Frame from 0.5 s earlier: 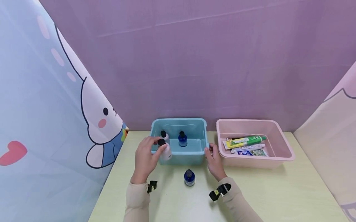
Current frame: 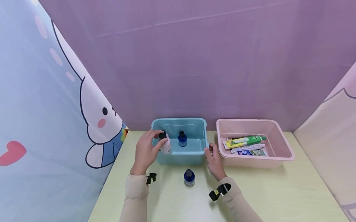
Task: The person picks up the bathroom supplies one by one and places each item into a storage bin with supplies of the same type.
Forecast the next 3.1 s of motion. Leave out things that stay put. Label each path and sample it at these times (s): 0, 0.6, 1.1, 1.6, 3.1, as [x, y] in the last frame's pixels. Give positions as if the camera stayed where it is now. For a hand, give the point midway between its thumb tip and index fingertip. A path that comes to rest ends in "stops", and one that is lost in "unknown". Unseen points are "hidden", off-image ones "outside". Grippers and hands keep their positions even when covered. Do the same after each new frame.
white bottle with black cap: [165, 144] [168, 140] [169, 138] [170, 137] [172, 135]
left hand: [164, 137] [168, 134] [169, 131] stops

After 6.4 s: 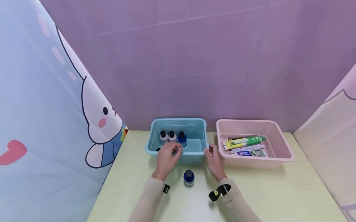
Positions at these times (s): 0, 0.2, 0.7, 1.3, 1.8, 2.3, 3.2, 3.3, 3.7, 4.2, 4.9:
blue bottle with black cap: [189, 178] [189, 178] [189, 178] [189, 178] [189, 179] [189, 178] [187, 177] [187, 176] [184, 174] [182, 170] [179, 168]
left hand: [181, 148] [181, 153] [189, 168] [190, 174] [190, 174] [190, 174] [187, 172] [187, 172] [184, 169] [181, 165] [179, 162]

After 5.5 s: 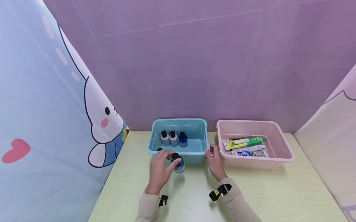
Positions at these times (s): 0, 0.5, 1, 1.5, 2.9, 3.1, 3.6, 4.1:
blue bottle with black cap: [178, 163] [176, 161] [174, 157] [173, 154] [170, 144] [170, 143] stops
left hand: [178, 158] [175, 155] [173, 152] [172, 148] [169, 138] [169, 137] [168, 134] [168, 134]

